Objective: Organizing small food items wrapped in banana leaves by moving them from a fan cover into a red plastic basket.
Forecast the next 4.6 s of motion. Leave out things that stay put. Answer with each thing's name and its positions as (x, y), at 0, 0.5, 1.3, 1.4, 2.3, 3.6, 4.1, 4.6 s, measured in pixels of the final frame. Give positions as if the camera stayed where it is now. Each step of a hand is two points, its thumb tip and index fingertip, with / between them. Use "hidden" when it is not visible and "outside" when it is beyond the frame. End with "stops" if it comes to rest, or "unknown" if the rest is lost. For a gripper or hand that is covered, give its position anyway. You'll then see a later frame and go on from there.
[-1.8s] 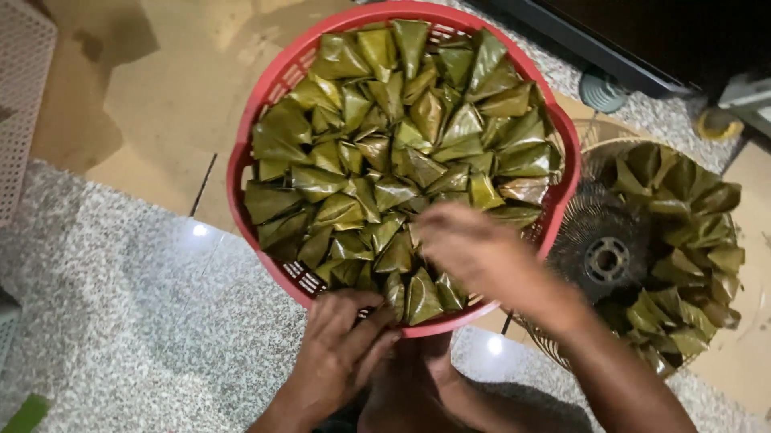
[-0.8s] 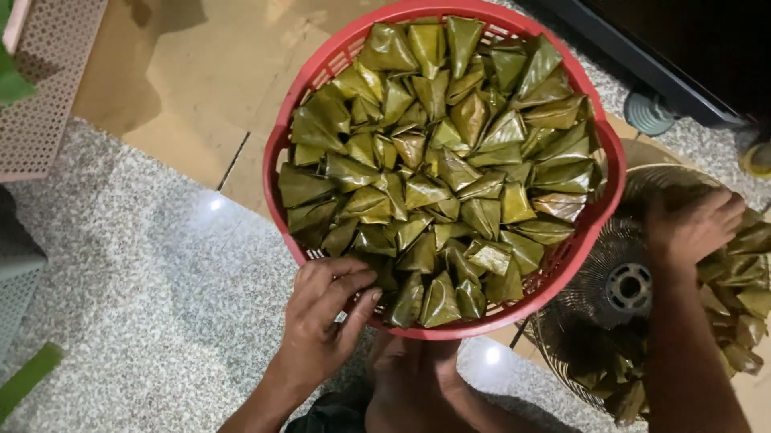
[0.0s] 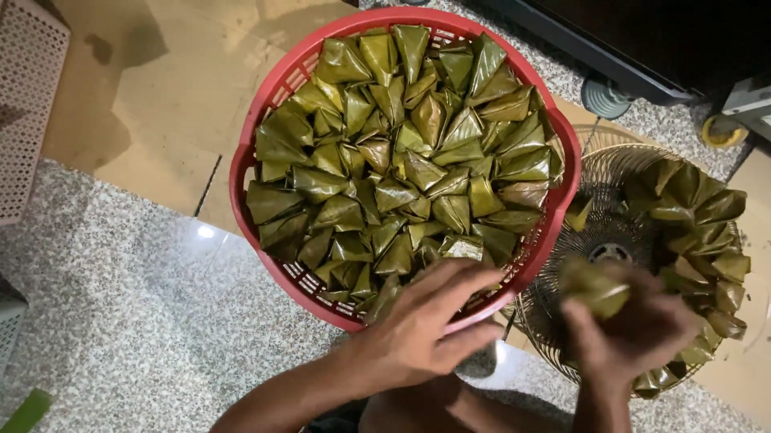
glossy green banana leaf packet: (594, 287) (498, 301) (399, 245) (370, 220) (357, 219) (352, 230) stops
small yellowish banana leaf packet: (578, 214) (578, 214) (578, 214) (578, 214) (578, 214) (584, 212) (617, 234) (491, 324)
left hand: (499, 327)/(499, 272) (479, 328)/(480, 289) (376, 277)/(357, 258) (357, 260)/(334, 240) (301, 248)/(292, 233) (297, 244)/(287, 231) (395, 274)/(388, 243) (485, 337)/(493, 308)
right hand: (564, 311)/(626, 303) (491, 324)/(533, 272) (418, 270)/(430, 233) (382, 277)/(395, 206) (367, 244)/(350, 229) (562, 213)/(586, 210) (609, 260)/(624, 242) (504, 342)/(502, 304)

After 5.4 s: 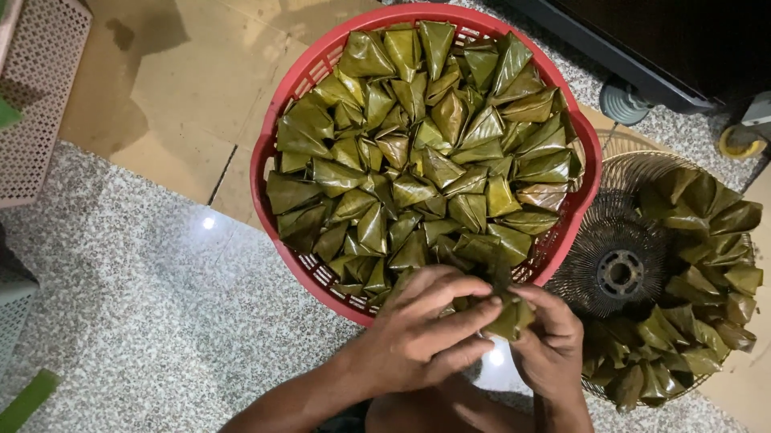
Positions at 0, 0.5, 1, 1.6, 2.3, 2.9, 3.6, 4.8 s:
small yellowish banana leaf packet: (507, 315) (428, 291) (383, 151) (375, 151) (395, 160) stops
left hand: (484, 344)/(497, 309) (416, 298)/(419, 281) (339, 250)/(329, 230) (342, 248)/(339, 232) (354, 254)/(346, 237) (353, 252)/(345, 235) (356, 251)/(352, 236) (415, 271)/(415, 251)
right hand: (509, 335)/(514, 290) (435, 310)/(425, 279) (413, 172)/(394, 162) (393, 177)/(368, 170) (480, 195)/(489, 162) (655, 183)/(697, 179) (698, 208)/(705, 205) (707, 251)/(724, 218)

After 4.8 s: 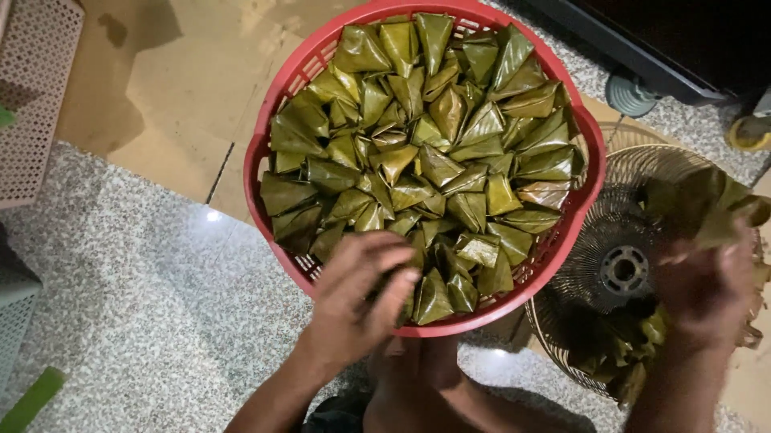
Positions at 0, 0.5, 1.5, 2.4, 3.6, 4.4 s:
olive banana leaf packet: (713, 223) (510, 331) (396, 305) (353, 125) (355, 146) (355, 146)
triangular green banana leaf packet: hidden hidden hidden hidden (705, 214) (684, 234)
left hand: (412, 277)/(412, 256) (493, 357)/(505, 320) (378, 290)/(382, 276) (326, 252)/(321, 234) (361, 265)/(356, 245) (405, 286)/(403, 255)
right hand: (717, 252)/(736, 217) (528, 321)/(514, 311) (428, 322)/(401, 294) (356, 134)/(357, 116) (670, 229)/(697, 203) (663, 235)/(706, 228)

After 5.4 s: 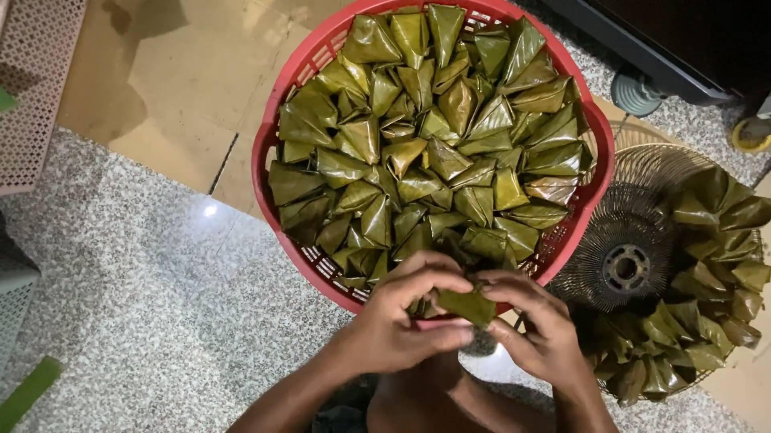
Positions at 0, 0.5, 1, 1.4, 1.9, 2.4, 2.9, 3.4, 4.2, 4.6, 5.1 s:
triangular green banana leaf packet: (466, 306) (444, 318) (438, 158) (411, 174) (412, 197) stops
olive green banana leaf pyramid: hidden hidden hidden hidden hidden (733, 204) (700, 197) (719, 252) (535, 371) (473, 320) (289, 85)
left hand: (468, 338)/(470, 293) (429, 332)/(441, 306) (366, 266)/(362, 243) (373, 263)/(368, 242) (390, 266)/(385, 241) (404, 273)/(399, 242) (344, 297)/(337, 272) (471, 336)/(478, 295) (511, 379)/(524, 337) (412, 224)/(422, 193) (306, 109)/(304, 58)
right hand: (483, 325)/(485, 291) (453, 341)/(450, 300) (436, 174)/(437, 148) (418, 171)/(415, 141) (713, 195)/(712, 185) (694, 208)/(747, 194) (675, 191)/(717, 200) (662, 258)/(729, 254) (496, 340)/(533, 304) (422, 223)/(455, 161) (341, 95)/(336, 68)

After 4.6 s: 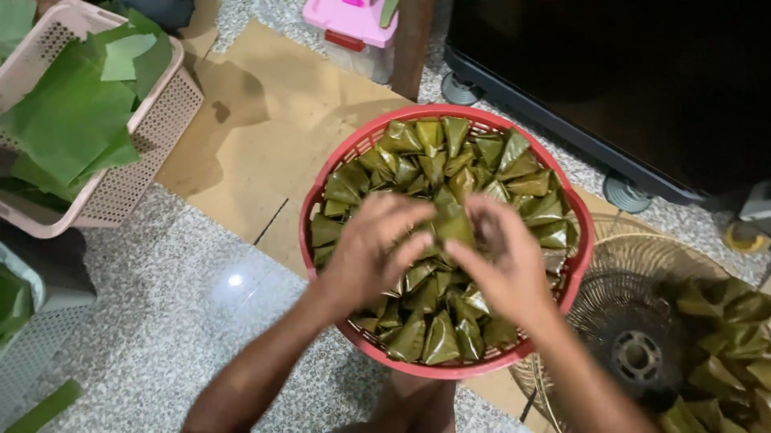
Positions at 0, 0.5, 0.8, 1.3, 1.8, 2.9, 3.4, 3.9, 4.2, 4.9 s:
olive green banana leaf pyramid: (451, 225) (373, 140) (366, 151) (370, 155) (381, 158) stops
dark olive banana leaf packet: hidden hidden hidden hidden (755, 327) (607, 312) (524, 317) (510, 334) (505, 319) (486, 288)
left hand: (427, 236)/(436, 211) (358, 164)/(363, 130) (362, 158)/(366, 137) (361, 150)/(365, 146) (359, 148)/(367, 133) (492, 281)/(512, 251) (515, 337)/(515, 302) (502, 348)/(510, 336) (501, 350)/(508, 318) (478, 316)/(491, 283)
right hand: (436, 242)/(462, 196) (384, 159)/(384, 139) (387, 171)/(385, 154) (476, 185)/(478, 160) (739, 327)/(758, 319) (588, 330)/(624, 307) (499, 346)/(526, 321) (489, 367)/(530, 325) (493, 340)/(525, 307) (485, 307)/(499, 278)

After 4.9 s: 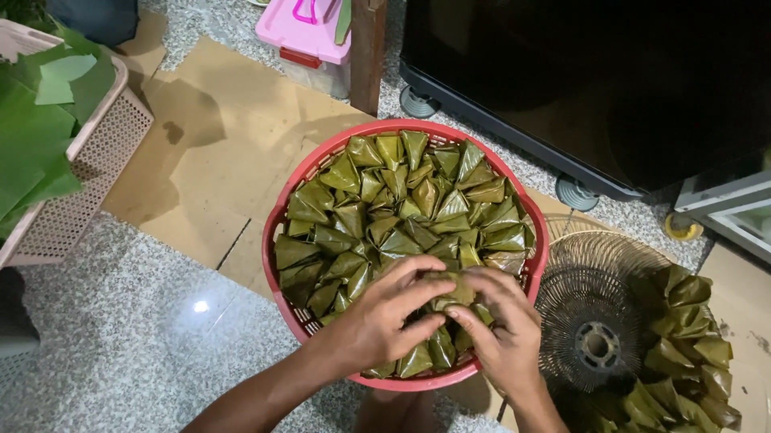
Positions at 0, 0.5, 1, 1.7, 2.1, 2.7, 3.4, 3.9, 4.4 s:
dark olive banana leaf packet: (449, 291) (451, 149) (440, 146) (441, 135) (433, 132) (434, 138) (440, 136) stops
dark green banana leaf packet: hidden hidden hidden hidden hidden hidden hidden (690, 289) (622, 322)
left hand: (443, 320)/(453, 286) (415, 172)/(420, 154) (435, 144)/(435, 135) (447, 132)/(433, 121) (420, 143)/(427, 116) (414, 154)/(428, 121) (411, 148)/(428, 110) (381, 212)/(390, 186) (488, 339)/(503, 301)
right hand: (451, 310)/(463, 280) (457, 163)/(455, 145) (450, 159)/(451, 142) (454, 165)/(458, 148) (465, 182)/(473, 155) (435, 152)/(438, 133) (677, 245)/(697, 232) (693, 282)/(707, 293) (622, 311)/(643, 309)

